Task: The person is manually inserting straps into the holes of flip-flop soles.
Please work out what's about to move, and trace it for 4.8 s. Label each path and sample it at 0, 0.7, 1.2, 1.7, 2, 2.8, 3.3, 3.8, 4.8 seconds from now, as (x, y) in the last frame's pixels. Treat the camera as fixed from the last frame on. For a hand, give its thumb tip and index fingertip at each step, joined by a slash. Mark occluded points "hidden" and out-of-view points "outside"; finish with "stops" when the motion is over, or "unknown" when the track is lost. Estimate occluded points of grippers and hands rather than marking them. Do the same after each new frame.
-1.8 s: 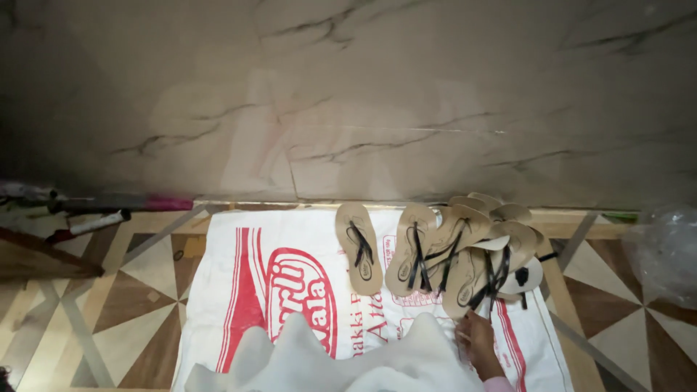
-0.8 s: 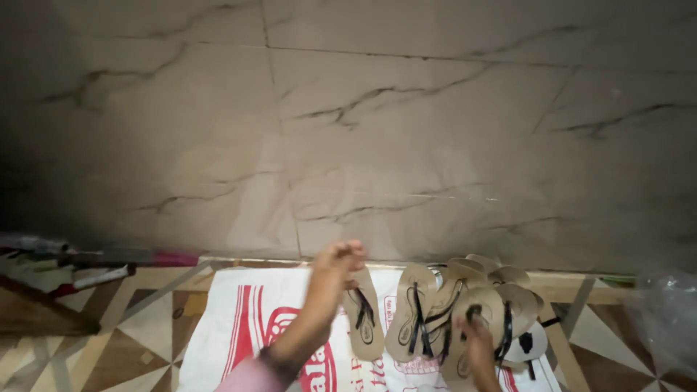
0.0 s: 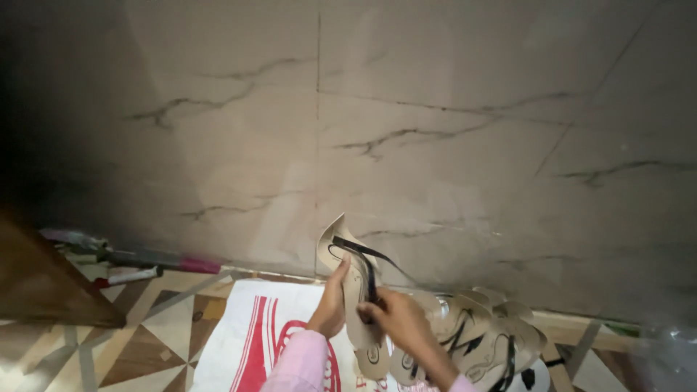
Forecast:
beige flip-flop with black straps: (357, 285) (359, 279) (357, 290) (357, 278) (362, 282) (365, 276) (364, 280) (364, 276) (347, 269)
left hand: (359, 268)/(370, 277) (363, 289)/(366, 285) (361, 302)/(364, 295) (358, 311)/(358, 307) (361, 305)/(363, 302) (360, 300)/(365, 294) (365, 299)/(364, 293) (360, 301)/(363, 297) (364, 276)/(367, 297)
right hand: (362, 303)/(371, 306) (397, 281)/(393, 285) (387, 288)/(394, 276) (388, 289)/(389, 287) (384, 294)/(391, 293) (385, 291)/(391, 287) (379, 293)/(388, 291) (384, 289)/(392, 289) (363, 304)/(367, 307)

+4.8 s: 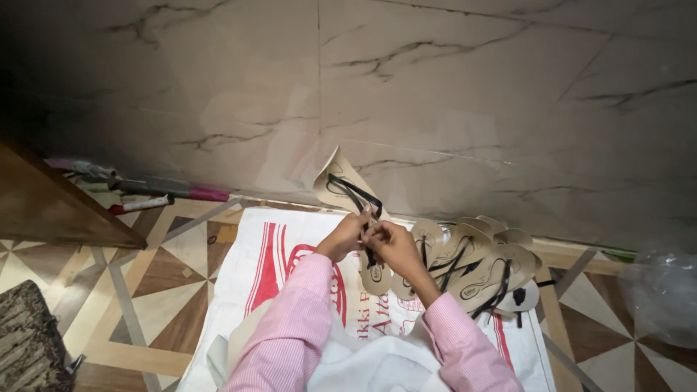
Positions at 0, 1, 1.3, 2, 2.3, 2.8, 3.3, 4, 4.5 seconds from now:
beige flip-flop with black straps: (351, 199) (373, 197) (372, 197) (377, 196) (384, 193) (385, 193) (380, 204) (382, 213) (385, 200)
left hand: (368, 206)/(371, 227) (370, 245)/(377, 232) (366, 242)/(374, 228) (368, 239)/(374, 228) (373, 238)/(379, 225) (375, 237)/(383, 224) (375, 236)/(382, 233) (385, 245)/(386, 240) (380, 217)/(385, 218)
right hand: (367, 234)/(371, 237) (386, 219)/(393, 218) (383, 221)/(389, 218) (381, 224)/(389, 222) (389, 221)/(396, 221) (386, 219)/(392, 219) (372, 230)/(379, 225) (392, 217)/(395, 220) (412, 207)/(398, 209)

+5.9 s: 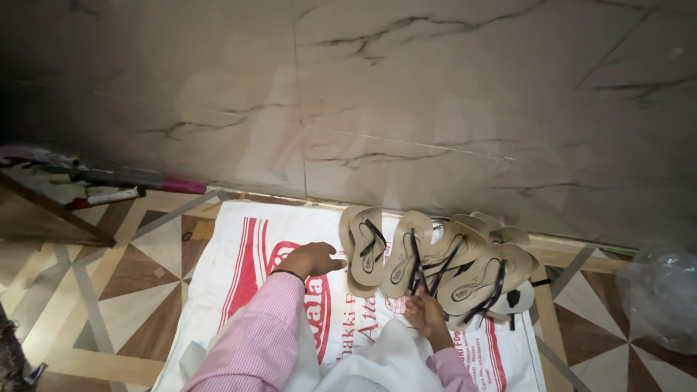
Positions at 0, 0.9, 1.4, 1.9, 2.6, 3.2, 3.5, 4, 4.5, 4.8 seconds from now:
beige flip-flop with black straps: (406, 254) (400, 249) (407, 228) (312, 189) (328, 195) (328, 196) (309, 190) (331, 200) (324, 187) (310, 178)
left hand: (344, 265)/(332, 252) (344, 269)/(334, 255) (363, 250)/(350, 254) (344, 206)/(346, 207) (338, 224)/(341, 225) (340, 226)/(345, 226) (338, 216)/(342, 221) (330, 209)/(345, 224) (334, 228)/(337, 224) (333, 226)/(342, 222)
right hand: (418, 287)/(414, 295) (394, 284)/(399, 277) (414, 255)/(417, 243) (355, 213)/(365, 203) (361, 207)/(362, 203) (352, 219)/(361, 217) (348, 225)/(360, 226) (344, 222)/(353, 224) (344, 221)/(353, 219) (336, 224)/(335, 209)

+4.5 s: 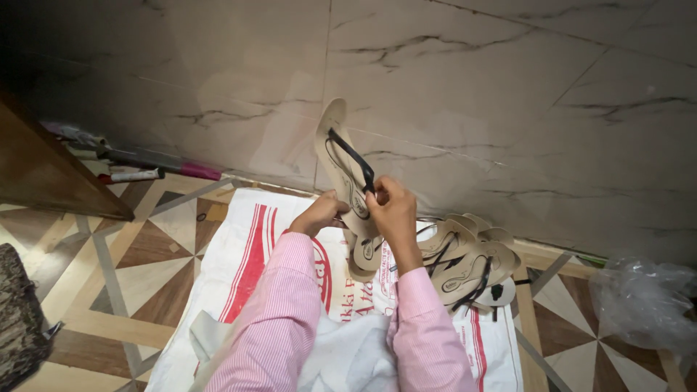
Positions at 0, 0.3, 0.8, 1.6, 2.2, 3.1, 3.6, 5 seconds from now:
beige flip-flop with black straps: (345, 169) (336, 159) (349, 167) (355, 170) (353, 161) (349, 168) (367, 215) (333, 254)
beige flip-flop with black straps: (445, 244) (445, 244) (445, 244) (445, 244) (445, 244) (445, 244) (445, 244) (349, 168)
left hand: (350, 207)/(353, 203) (351, 204)/(358, 202) (350, 204)/(355, 200) (352, 213)/(358, 205) (352, 204)/(356, 187) (351, 207)/(354, 199) (353, 228)/(346, 234) (341, 172)/(338, 170)
right hand: (367, 194)/(375, 192) (363, 193)/(363, 180) (366, 185)/(370, 182) (369, 185)/(375, 184) (365, 185)/(374, 186) (360, 201)/(371, 194) (394, 240)/(394, 243) (358, 194)/(362, 177)

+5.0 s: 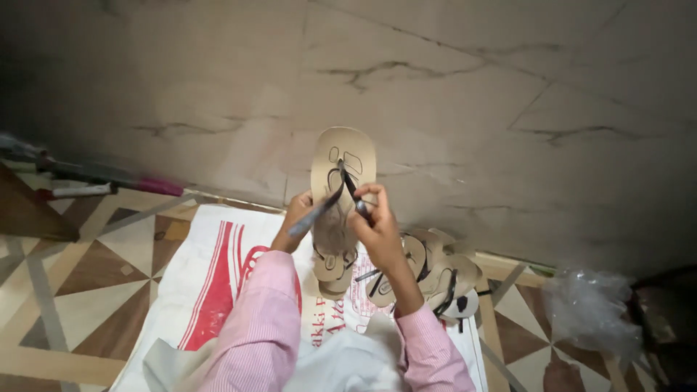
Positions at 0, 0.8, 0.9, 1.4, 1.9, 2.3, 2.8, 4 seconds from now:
beige flip-flop with black straps: (340, 189) (327, 204) (329, 202) (322, 204) (328, 203) (334, 205) (329, 212) (340, 206)
left hand: (330, 193)/(324, 191) (330, 217)/(330, 208) (331, 216)/(328, 210) (324, 218)/(322, 208) (328, 219)/(326, 217) (332, 222)/(333, 227) (336, 232)/(339, 231) (338, 215)/(345, 224)
right hand: (353, 215)/(358, 199) (358, 215)/(364, 221) (363, 211)/(361, 219) (352, 223)/(359, 224) (352, 219)/(354, 215) (354, 219)/(358, 216) (348, 226)/(354, 223) (357, 212)/(362, 214)

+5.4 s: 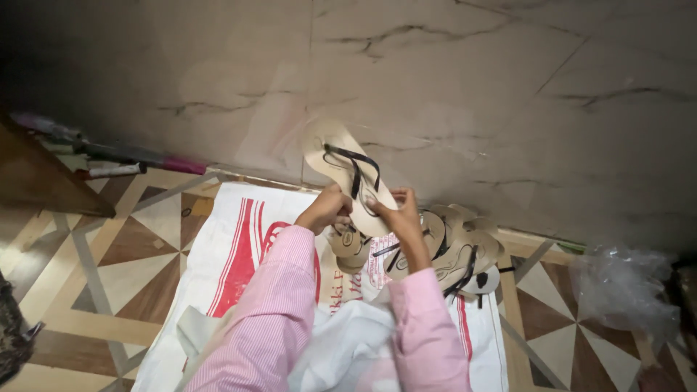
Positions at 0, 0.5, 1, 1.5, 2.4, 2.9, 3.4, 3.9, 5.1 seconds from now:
beige flip-flop with black straps: (348, 177) (290, 252) stops
beige flip-flop with black straps: (466, 260) (466, 260) (446, 243) (432, 260) (335, 174) (303, 144) (329, 162) (328, 170) (335, 162)
left hand: (352, 202)/(353, 196) (402, 229)/(413, 226) unknown
right hand: (370, 201)/(385, 195) (412, 256)/(409, 259) (430, 269)/(431, 274) (429, 278)/(430, 281) (408, 165)/(405, 164) (346, 201)/(340, 187) (381, 186)/(381, 184) (378, 187)/(377, 184) (356, 197)/(360, 190)

